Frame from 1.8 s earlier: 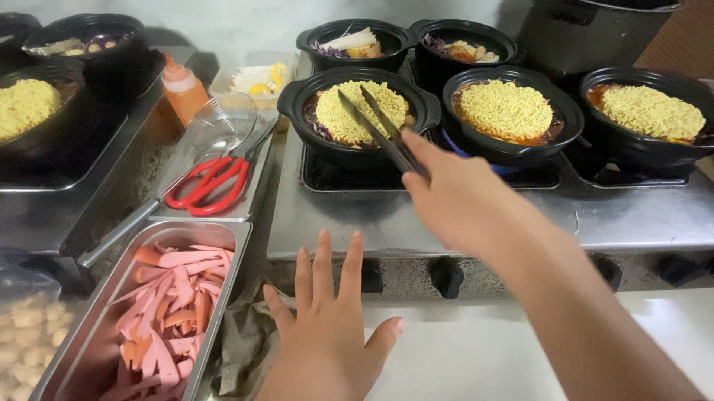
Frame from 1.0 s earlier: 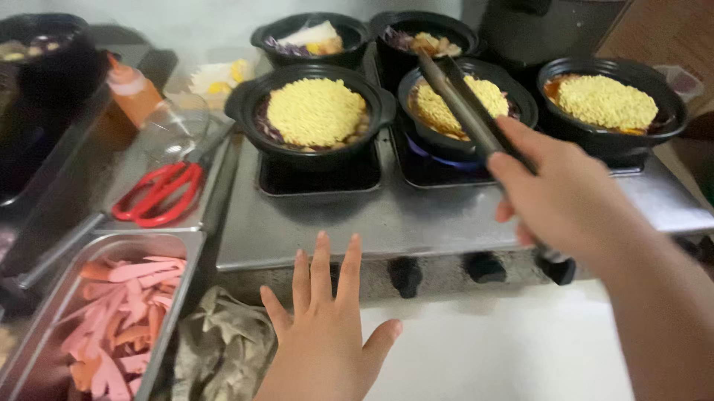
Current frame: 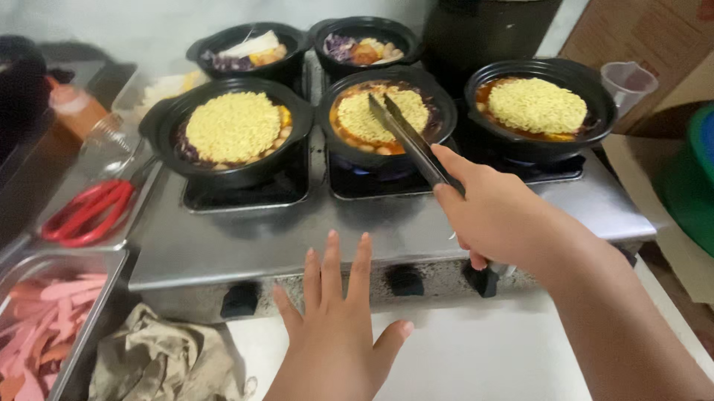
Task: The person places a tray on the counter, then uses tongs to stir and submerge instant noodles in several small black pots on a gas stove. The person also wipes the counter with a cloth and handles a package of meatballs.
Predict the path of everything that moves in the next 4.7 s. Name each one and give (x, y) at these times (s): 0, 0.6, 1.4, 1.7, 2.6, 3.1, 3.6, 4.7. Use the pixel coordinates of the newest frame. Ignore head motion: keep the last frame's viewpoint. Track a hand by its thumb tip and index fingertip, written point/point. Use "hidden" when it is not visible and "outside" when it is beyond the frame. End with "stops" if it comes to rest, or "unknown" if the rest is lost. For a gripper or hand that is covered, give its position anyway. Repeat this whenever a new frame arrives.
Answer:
metal tongs: (424, 158) (573, 134) (576, 153) (571, 152) (564, 153) (559, 158) (563, 160) (434, 162)
left hand: (406, 330)/(360, 241) (471, 330)/(423, 242) (520, 335)/(462, 251) (522, 336)/(460, 248) (515, 327)/(451, 241) (514, 326)/(452, 239) (516, 332)/(453, 244) (420, 341)/(361, 256)
right hand: (439, 194)/(438, 151) (580, 165)/(588, 123) (595, 189)/(589, 146) (593, 191)/(590, 148) (579, 190)/(582, 145) (574, 191)/(576, 149) (576, 193)/(579, 150) (450, 196)/(452, 154)

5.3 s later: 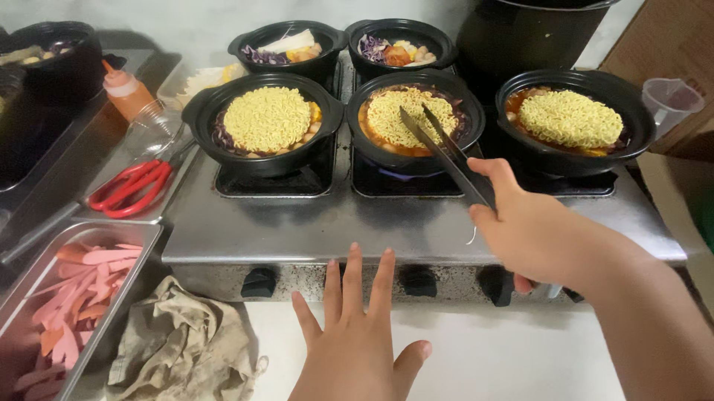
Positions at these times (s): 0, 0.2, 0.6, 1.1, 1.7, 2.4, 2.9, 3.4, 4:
metal tongs: (463, 176) (466, 170) (466, 170) (450, 156) (445, 177) (450, 168) (450, 169) (447, 174) (460, 162)
left hand: (426, 350)/(381, 256) (428, 348)/(382, 252) (421, 346)/(377, 247) (418, 336)/(375, 237) (419, 343)/(377, 251) (415, 341)/(373, 246) (424, 341)/(384, 249) (433, 340)/(393, 249) (416, 337)/(380, 250)
right hand: (475, 216)/(483, 169) (480, 213)/(488, 167) (483, 215)/(490, 170) (460, 198)/(470, 155) (456, 215)/(465, 168) (462, 203)/(471, 160) (457, 204)/(467, 159) (457, 212)/(466, 167) (469, 195)/(480, 154)

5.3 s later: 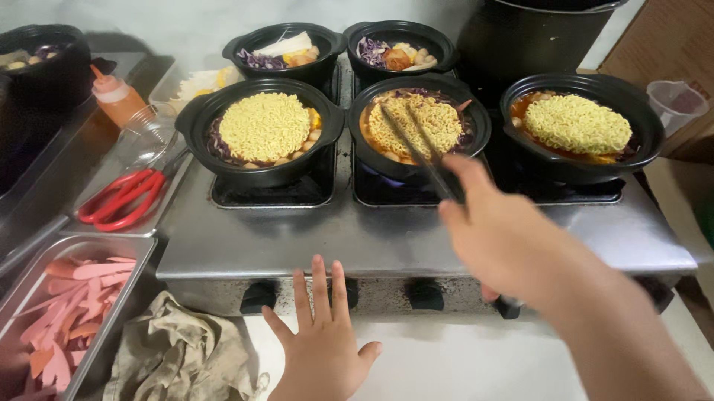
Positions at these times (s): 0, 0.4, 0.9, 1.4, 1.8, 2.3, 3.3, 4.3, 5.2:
metal tongs: (437, 176) (436, 185) (455, 167) (459, 177) (459, 178) (464, 177) (446, 168) (449, 170) (453, 173)
right hand: (447, 211)/(458, 168) (447, 223)/(456, 176) (472, 200)/(476, 158) (466, 217)/(478, 167) (468, 216)/(478, 168) (472, 216)/(482, 171) (461, 188)/(463, 159) (465, 190)/(468, 166) (457, 198)/(470, 169)

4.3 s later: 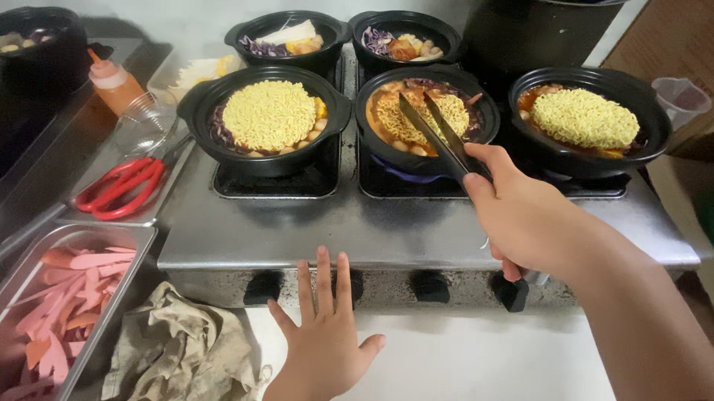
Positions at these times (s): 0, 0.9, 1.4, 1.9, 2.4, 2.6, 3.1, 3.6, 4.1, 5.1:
metal tongs: (455, 163) (459, 166) (307, 150) (305, 160) (302, 151) (308, 151) (315, 156) (325, 135) (325, 153) (345, 132)
round instant noodle block: (423, 117) (416, 112) (366, 120) stops
left hand: (383, 341)/(338, 258) (381, 337)/(341, 255) (311, 286)/(272, 240) (296, 316)/(245, 244) (296, 320)/(248, 244) (295, 321)/(249, 244) stops
right hand: (472, 183)/(475, 159) (463, 192)/(475, 162) (322, 169)/(327, 141) (313, 188)/(326, 155) (311, 170)/(326, 140) (315, 169)/(330, 142) (318, 177)/(335, 146) (327, 162)/(345, 120) (333, 179)/(346, 137) (354, 160)/(377, 111)

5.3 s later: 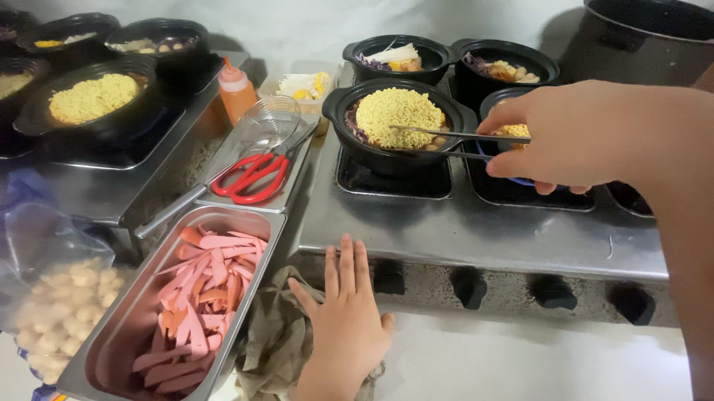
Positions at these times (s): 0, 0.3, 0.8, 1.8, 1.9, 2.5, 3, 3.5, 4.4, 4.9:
metal tongs: (480, 145) (477, 148) (468, 164) (466, 149) (466, 147) (453, 178) (473, 157) (468, 169) (467, 164) (452, 160)
round instant noodle block: (398, 118) (400, 118) (402, 111) (406, 102) (407, 100) (405, 114) (399, 119) stops
right hand: (497, 170)/(506, 133) (501, 173)/(504, 141) (484, 194)/(492, 164) (478, 176)/(488, 150) (478, 174)/(488, 147) (463, 209)/(474, 176) (493, 169)/(490, 177) (482, 188)/(490, 212) (487, 179)/(489, 202) (463, 184)/(485, 200)

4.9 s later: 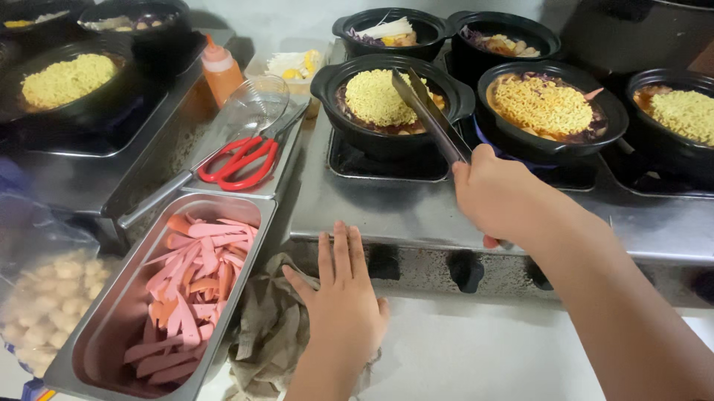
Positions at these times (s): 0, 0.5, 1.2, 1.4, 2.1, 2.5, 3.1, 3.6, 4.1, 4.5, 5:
metal tongs: (446, 138) (446, 137) (444, 143) (443, 143) (446, 136) (430, 134) (426, 137) (427, 135) (450, 131) (443, 136) (442, 137)
right hand: (458, 163)/(480, 180) (458, 161)/(486, 176) (451, 169)/(478, 184) (451, 167)/(478, 184) (455, 159)/(484, 192) (438, 153)/(467, 198) (432, 164)/(461, 202) (430, 165)/(458, 201) (463, 145)/(498, 190) (450, 159)/(483, 201) (455, 159)/(487, 199)

